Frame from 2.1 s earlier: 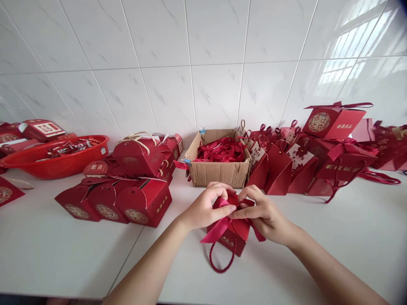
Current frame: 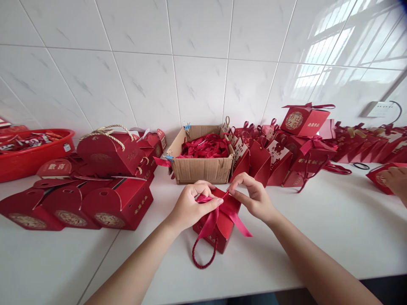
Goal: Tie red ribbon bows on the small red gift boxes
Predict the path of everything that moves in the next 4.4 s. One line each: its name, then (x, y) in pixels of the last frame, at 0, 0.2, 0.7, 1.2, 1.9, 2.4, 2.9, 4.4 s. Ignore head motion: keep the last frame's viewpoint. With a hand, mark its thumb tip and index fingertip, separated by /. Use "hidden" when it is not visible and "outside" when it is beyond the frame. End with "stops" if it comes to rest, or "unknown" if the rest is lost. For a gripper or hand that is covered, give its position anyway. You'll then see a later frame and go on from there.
red satin ribbon: (220, 205) (220, 204) (218, 200) (217, 198) (219, 198) (220, 199) (214, 212) (220, 202)
left hand: (221, 200)/(198, 203) (221, 201)/(199, 203) (217, 193)/(212, 203) (222, 203)/(217, 208) (217, 203)/(209, 209) (219, 203)/(204, 207) (220, 202)/(203, 206) (221, 198)/(197, 204)
right hand: (231, 190)/(232, 193) (233, 185)/(236, 187) (235, 188)/(230, 187) (209, 229)/(213, 219) (209, 219)/(205, 222) (212, 221)/(209, 225) (213, 256)/(209, 259) (234, 181)/(236, 188)

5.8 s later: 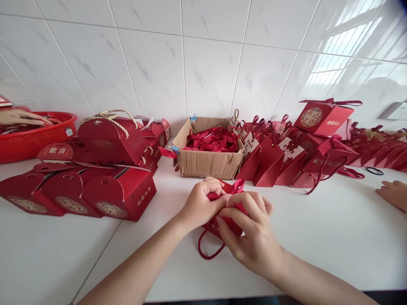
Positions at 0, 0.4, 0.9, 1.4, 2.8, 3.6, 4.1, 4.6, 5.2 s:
red gift box with red cord handle: (224, 219) (226, 211) (227, 216) (223, 218) (224, 214) (224, 215) hidden hidden (376, 172)
red satin ribbon: (228, 192) (221, 208) (225, 204) (225, 200) (229, 194) (229, 198) hidden hidden outside
left hand: (231, 196)/(213, 203) (229, 195)/(209, 200) (229, 193)/(208, 198) (225, 179)/(230, 198) (222, 191)/(207, 198) (209, 175)/(206, 176) (207, 175)/(207, 178) (215, 180)/(213, 186) (226, 202)/(224, 204)
right hand: (223, 215)/(220, 218) (222, 245)/(216, 250) (252, 190)/(242, 189) (234, 197)/(232, 198) (249, 184)/(251, 189) (254, 201)/(240, 182) unknown

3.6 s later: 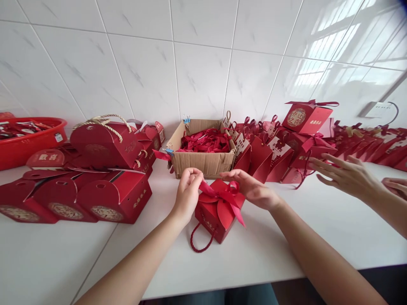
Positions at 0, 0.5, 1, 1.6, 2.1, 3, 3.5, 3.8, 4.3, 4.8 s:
red gift box with red cord handle: (219, 213) hidden hidden (355, 167) stops
red satin ribbon: (222, 196) hidden hidden outside stops
left hand: (203, 175)/(201, 176) (201, 176)/(201, 179) (209, 180)/(208, 186) (221, 200)/(219, 203) (222, 199)/(219, 202) (222, 199)/(218, 203) (223, 198)/(218, 202) (223, 199)/(219, 203) (195, 204)/(193, 197) (136, 199)/(104, 182)

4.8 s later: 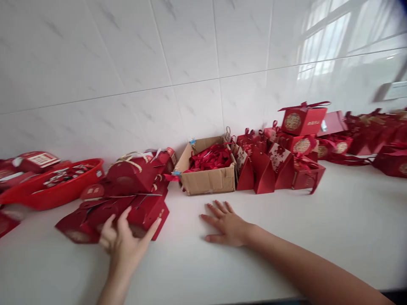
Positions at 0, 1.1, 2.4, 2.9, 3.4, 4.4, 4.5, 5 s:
red gift box with gold lettering: (143, 218) (216, 218) (216, 218) (208, 220) (210, 221) (214, 223) (214, 224) (218, 225)
red satin ribbon: hidden hidden hidden (242, 189) (238, 201) stops
left hand: (155, 219)/(131, 207) (203, 174)/(203, 167) (206, 197)/(198, 191) (196, 212)/(193, 195) (196, 215)/(208, 206) (200, 218)/(211, 212) (200, 218)/(212, 212) (203, 218)/(212, 200)
right hand: (205, 243)/(201, 217) (239, 188)/(233, 185) unknown

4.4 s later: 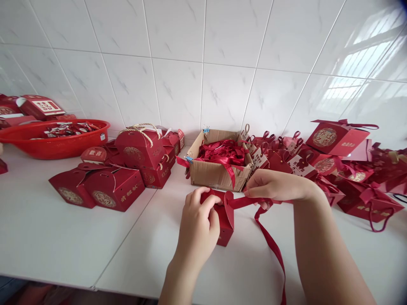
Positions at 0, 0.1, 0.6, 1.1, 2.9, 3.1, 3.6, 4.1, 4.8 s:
red gift box with gold lettering: (219, 219) (219, 219) (224, 222) (229, 228) stops
red satin ribbon: (259, 206) (260, 206) (260, 205) (263, 208) hidden (235, 219) (233, 221) stops
left hand: (208, 210)/(221, 207) (208, 210)/(221, 207) (211, 211)/(224, 195) (229, 209)/(234, 208) (211, 201)/(205, 198) (210, 198)/(205, 199) (210, 197)/(205, 192) (209, 199)/(207, 189) (208, 195)/(208, 195)

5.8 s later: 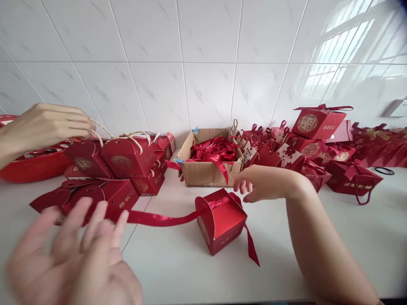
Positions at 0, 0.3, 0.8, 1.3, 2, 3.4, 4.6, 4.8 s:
red gift box with gold lettering: (221, 221) (221, 222) (226, 216) (228, 215) (228, 213) (226, 213) (229, 212) (226, 209)
red satin ribbon: (184, 219) (219, 205) (212, 215) (222, 191) (221, 189) (216, 194) (249, 170) (246, 164)
left hand: (97, 256)/(66, 243) (204, 207)/(199, 206) (212, 204)/(209, 218) (208, 204)/(200, 207) unknown
right hand: (251, 199)/(238, 197) (241, 199)/(238, 202) (236, 178)/(231, 181) (242, 167)/(239, 169) (242, 163)/(225, 156) (254, 130)/(250, 130) (275, 120)/(273, 117) (268, 123)/(279, 109)

